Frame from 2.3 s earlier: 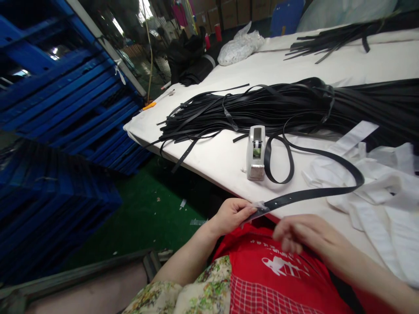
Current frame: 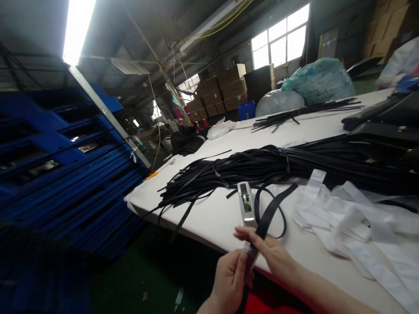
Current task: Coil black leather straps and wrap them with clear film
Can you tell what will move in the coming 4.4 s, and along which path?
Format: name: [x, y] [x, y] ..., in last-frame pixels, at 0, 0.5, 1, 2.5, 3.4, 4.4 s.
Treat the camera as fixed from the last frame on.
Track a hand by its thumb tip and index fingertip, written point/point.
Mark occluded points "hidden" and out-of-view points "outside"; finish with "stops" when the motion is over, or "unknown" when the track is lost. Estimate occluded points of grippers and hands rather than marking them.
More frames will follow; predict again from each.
black leather strap: [263, 227] [258, 216] [259, 203] [190, 257] [177, 298] outside
clear film sleeve: [249, 256] [245, 240] [240, 245] [190, 257] [177, 298] outside
left hand: [244, 252]/[250, 277] [242, 236]/[247, 257] [252, 200]/[255, 221] [179, 238]/[188, 237] [166, 313]/outside unknown
right hand: [252, 229]/[237, 229] [245, 220]/[230, 220] [263, 175]/[242, 182] [192, 276]/[188, 280] [189, 290]/[183, 295] outside

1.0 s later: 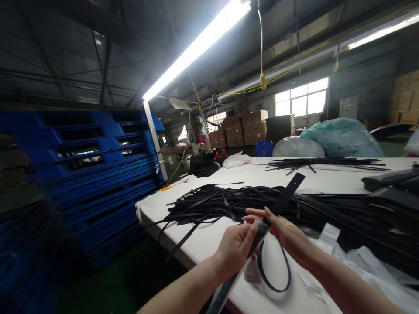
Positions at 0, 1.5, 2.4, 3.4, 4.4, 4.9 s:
black leather strap: [261, 231] [188, 275] outside outside outside outside
clear film sleeve: [239, 266] [188, 275] outside outside outside outside
left hand: [255, 227]/[255, 249] [186, 248]/[192, 252] outside unknown
right hand: [266, 206]/[249, 211] [184, 298]/[178, 306] outside outside outside outside

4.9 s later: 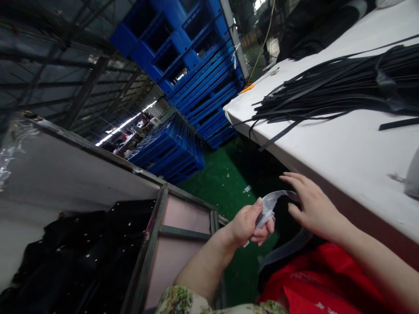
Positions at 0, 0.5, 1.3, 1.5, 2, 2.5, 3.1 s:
black leather strap: [272, 202] [251, 200] [247, 172] [237, 161] [285, 194] [317, 237] [338, 243]
clear film sleeve: [272, 202] [251, 200] [247, 172] [237, 161] [285, 194] [317, 237] [338, 243]
left hand: [261, 200]/[271, 232] [252, 185]/[255, 173] [225, 157]/[244, 172] [208, 139]/[235, 138] [296, 202]/[283, 203] [324, 224]/[310, 261] [329, 209]/[341, 255]
right hand: [282, 201]/[276, 184] [271, 234]/[263, 252] [279, 210]/[271, 197] [276, 213]/[266, 220] [321, 202]/[313, 214] [343, 254]/[334, 236] [375, 259]/[347, 258]

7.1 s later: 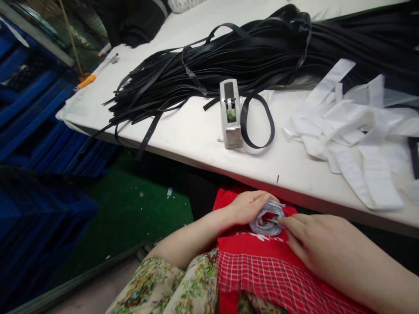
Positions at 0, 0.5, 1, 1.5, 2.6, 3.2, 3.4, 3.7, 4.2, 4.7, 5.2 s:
black leather strap: [267, 218] [268, 222] [271, 222] [272, 223] [271, 221] [264, 207] [259, 195] [256, 185] [242, 181] [235, 191] [230, 181]
clear film sleeve: [267, 218] [268, 222] [272, 220] [273, 220] [271, 219] [264, 205] [261, 193] [258, 185] [242, 181] [235, 191] [230, 181]
small piece of clear tape: hidden hidden hidden hidden hidden hidden hidden hidden hidden [229, 124] [237, 144]
left hand: [271, 196]/[278, 205] [274, 199]/[284, 206] [278, 215]/[278, 216] [279, 220]/[280, 219] [274, 212]/[266, 205] [283, 207]/[272, 206] [274, 190]/[271, 188] [269, 186]/[266, 179] [251, 186]/[248, 178] [241, 198]/[239, 187] [237, 186]/[234, 177]
right hand: [286, 232]/[283, 236] [283, 211]/[279, 215] [273, 202]/[281, 210] [271, 202]/[271, 209] [270, 208]/[268, 208] [280, 199]/[268, 201] [283, 193]/[266, 187] [275, 192]/[270, 170] [256, 155]/[250, 143] [229, 124]/[232, 131] [235, 143]/[239, 149]

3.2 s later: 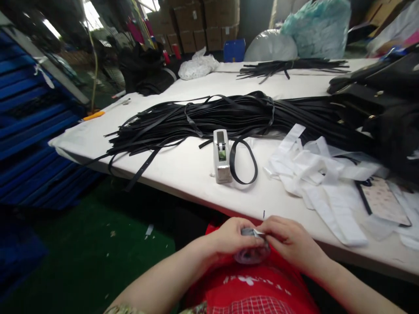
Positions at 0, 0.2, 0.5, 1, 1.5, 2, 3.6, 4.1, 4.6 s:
black leather strap: [252, 245] [247, 231] [243, 221] [232, 217] [225, 228] [220, 217] [228, 218] [245, 215] outside
clear film sleeve: [252, 243] [248, 229] [245, 221] [232, 217] [225, 228] [220, 217] [228, 218] [245, 215] outside
small piece of clear tape: hidden hidden hidden hidden [220, 164] [227, 181] [231, 220] hidden hidden
left hand: [267, 244]/[260, 244] [258, 226]/[257, 224] [253, 222]/[253, 215] [239, 223]/[237, 213] [231, 236]/[228, 223] [227, 222]/[224, 213] [228, 214]/[230, 213] unknown
right hand: [266, 235]/[256, 239] [267, 229]/[252, 224] [260, 228]/[255, 206] [242, 193]/[237, 181] [220, 165]/[223, 169] [225, 180]/[228, 185] [231, 228]/[232, 233] [239, 223]/[244, 228] outside

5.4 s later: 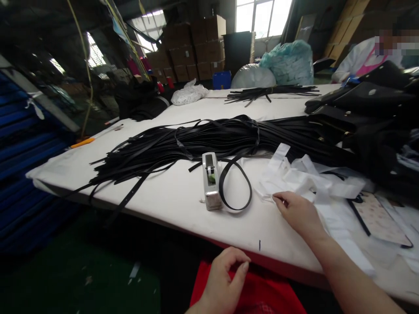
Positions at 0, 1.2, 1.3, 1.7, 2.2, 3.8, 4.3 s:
clear film sleeve: hidden hidden hidden hidden [334, 239] [202, 266] [219, 254]
right hand: [277, 197]/[274, 196] [331, 218]/[334, 222] [331, 218]/[334, 222] [331, 223]/[329, 215] [339, 226]/[339, 230] [234, 234]/[220, 225] [234, 210]/[226, 213]

